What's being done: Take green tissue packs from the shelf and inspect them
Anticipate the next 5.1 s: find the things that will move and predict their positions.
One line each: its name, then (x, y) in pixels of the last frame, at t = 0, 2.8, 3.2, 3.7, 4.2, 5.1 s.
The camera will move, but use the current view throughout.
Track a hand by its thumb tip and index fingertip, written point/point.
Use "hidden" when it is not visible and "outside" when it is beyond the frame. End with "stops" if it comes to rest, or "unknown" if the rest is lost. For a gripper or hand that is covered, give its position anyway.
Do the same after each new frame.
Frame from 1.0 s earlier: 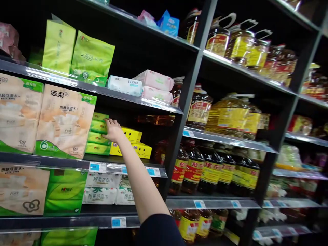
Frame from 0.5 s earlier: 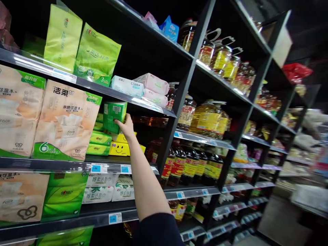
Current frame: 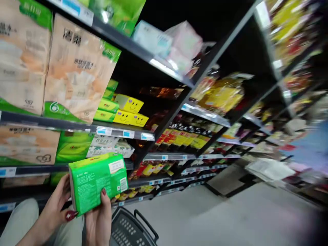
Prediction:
green tissue pack: (98, 182) hidden hidden hidden hidden outside
green tissue pack: (108, 106) (108, 106) (108, 105) (109, 96) (96, 177) (71, 210)

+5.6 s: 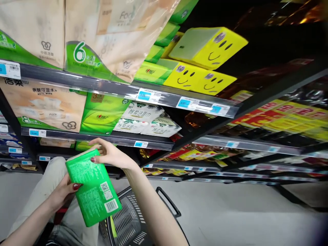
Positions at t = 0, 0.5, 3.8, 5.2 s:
green tissue pack: (93, 186) (86, 169) (80, 167) (91, 176)
left hand: (80, 182)/(85, 168) (74, 170)/(70, 157) (50, 165)/(72, 149) (72, 171)/(75, 167)
right hand: (90, 159)/(89, 146) (103, 172)/(99, 158) unknown

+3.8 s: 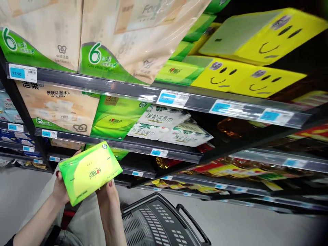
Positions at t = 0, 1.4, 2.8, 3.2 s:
green tissue pack: (90, 172) (102, 182) (112, 194) (106, 194)
left hand: (60, 168)/(83, 153) (82, 176)/(85, 172) (109, 213)/(108, 190) (108, 241)/(111, 238)

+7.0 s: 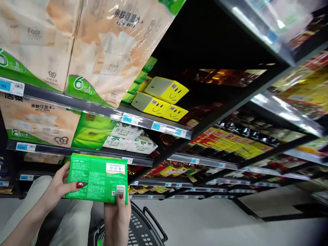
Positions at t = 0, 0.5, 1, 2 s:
green tissue pack: (97, 179) (98, 188) (98, 183) (95, 181)
left hand: (84, 181)/(83, 163) (85, 219)/(84, 163) (84, 185)/(91, 161) (81, 180)/(79, 160)

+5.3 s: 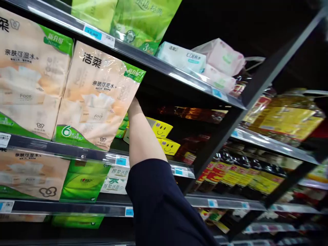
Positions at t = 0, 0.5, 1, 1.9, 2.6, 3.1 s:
green tissue pack: hidden (138, 98) hidden outside outside outside

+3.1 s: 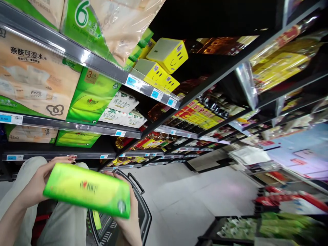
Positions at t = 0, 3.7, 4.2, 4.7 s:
green tissue pack: (146, 38) hidden (144, 37) (114, 139)

